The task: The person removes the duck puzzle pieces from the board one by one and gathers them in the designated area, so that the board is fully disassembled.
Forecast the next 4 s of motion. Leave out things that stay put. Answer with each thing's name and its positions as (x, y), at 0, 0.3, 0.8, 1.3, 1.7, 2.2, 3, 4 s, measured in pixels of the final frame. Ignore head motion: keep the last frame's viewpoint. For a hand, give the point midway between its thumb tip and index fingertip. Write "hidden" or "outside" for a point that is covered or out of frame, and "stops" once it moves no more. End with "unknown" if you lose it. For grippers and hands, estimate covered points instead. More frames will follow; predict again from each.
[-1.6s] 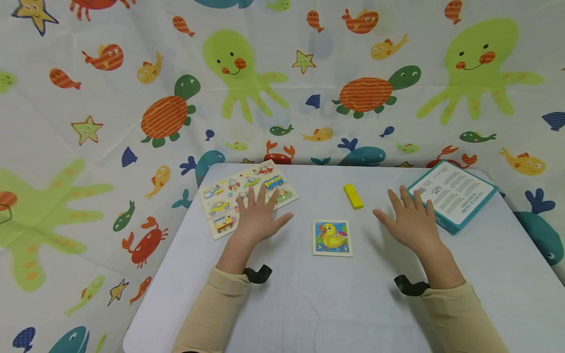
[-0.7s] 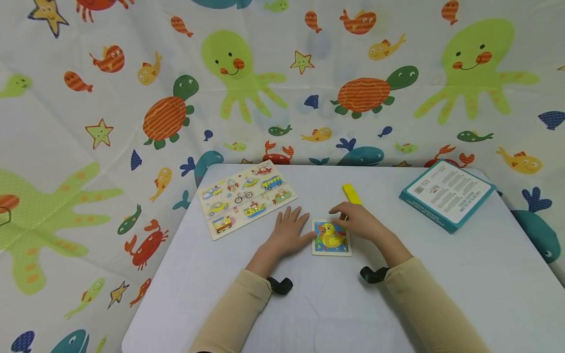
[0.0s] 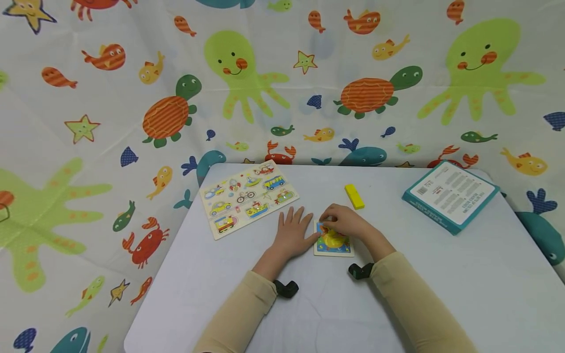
blue corner puzzle piece with orange duck beak: (321, 227) (322, 227) (321, 227) (322, 227) (323, 227) (338, 220) (369, 224) (369, 224)
right hand: (317, 224) (316, 224) (318, 222) (318, 224) (318, 223) (335, 217) (367, 219) (367, 220)

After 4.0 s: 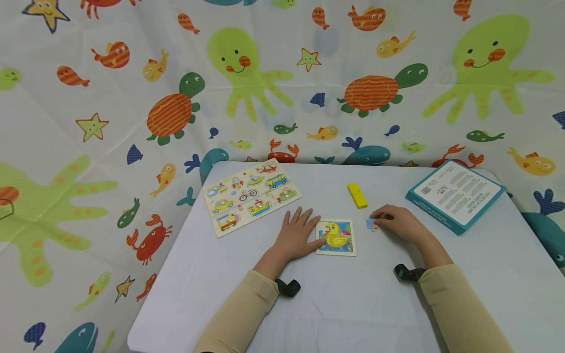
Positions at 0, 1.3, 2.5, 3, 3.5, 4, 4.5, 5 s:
right hand: (370, 219) (329, 220) stops

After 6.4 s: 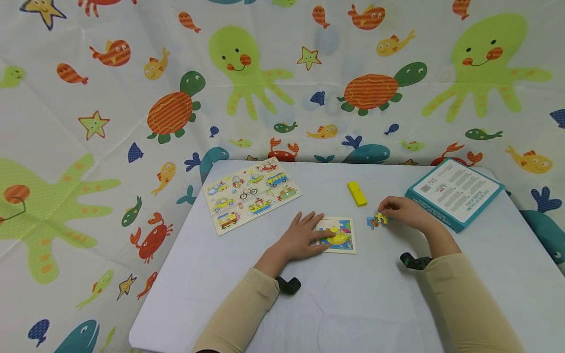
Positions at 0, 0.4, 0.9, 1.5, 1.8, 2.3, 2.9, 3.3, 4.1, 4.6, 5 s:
right hand: (376, 212) (383, 216) (383, 217) (379, 215) (369, 212) (348, 218) (339, 224) stops

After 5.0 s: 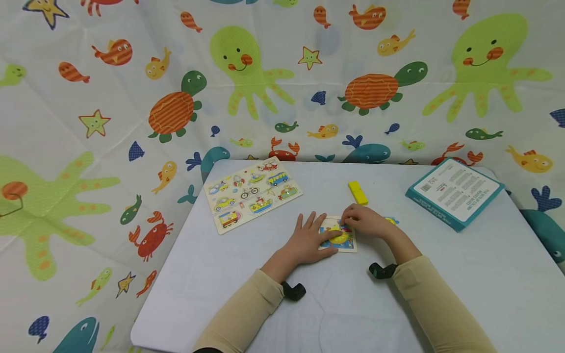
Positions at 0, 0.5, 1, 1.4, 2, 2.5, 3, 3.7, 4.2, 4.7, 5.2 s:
blue corner puzzle piece with pink and green patch: (344, 225) (345, 223) (347, 220) (363, 216) (396, 215) (406, 221) stops
right hand: (339, 224) (340, 221) (343, 216) (359, 210) (393, 208) (402, 215) (403, 217) (393, 210) (356, 213) (330, 223) (325, 229)

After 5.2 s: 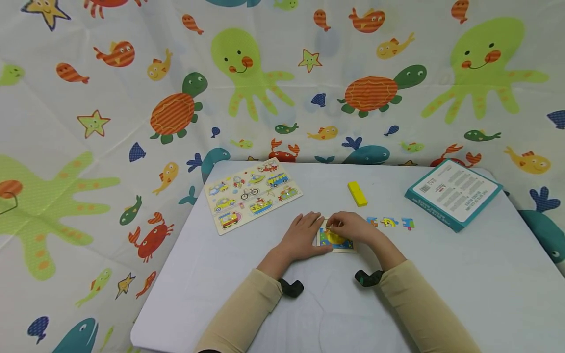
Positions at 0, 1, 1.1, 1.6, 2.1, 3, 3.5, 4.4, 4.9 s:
blue and yellow edge puzzle piece with duck chest: (325, 235) (325, 234) (325, 234) (326, 233) (326, 233) (340, 227) (364, 226) (375, 234) (375, 234)
right hand: (325, 229) (326, 229) (326, 229) (326, 229) (324, 231) (338, 222) (362, 223) (372, 231) (373, 231)

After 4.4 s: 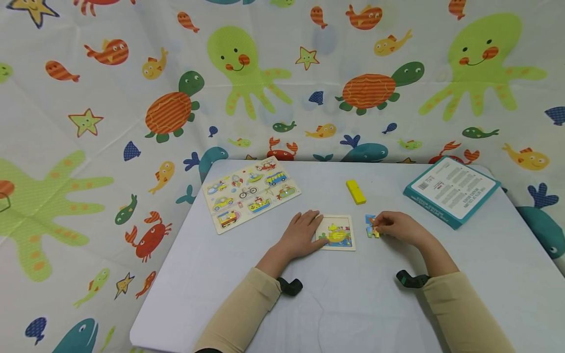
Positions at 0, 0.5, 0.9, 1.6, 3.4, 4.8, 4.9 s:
yellow puzzle piece with duck body: (335, 233) (335, 233) (335, 233) (335, 233) (336, 231) (356, 225) (364, 224)
right hand: (371, 229) (372, 229) (364, 224) (334, 224) (331, 224) (355, 218) (361, 217)

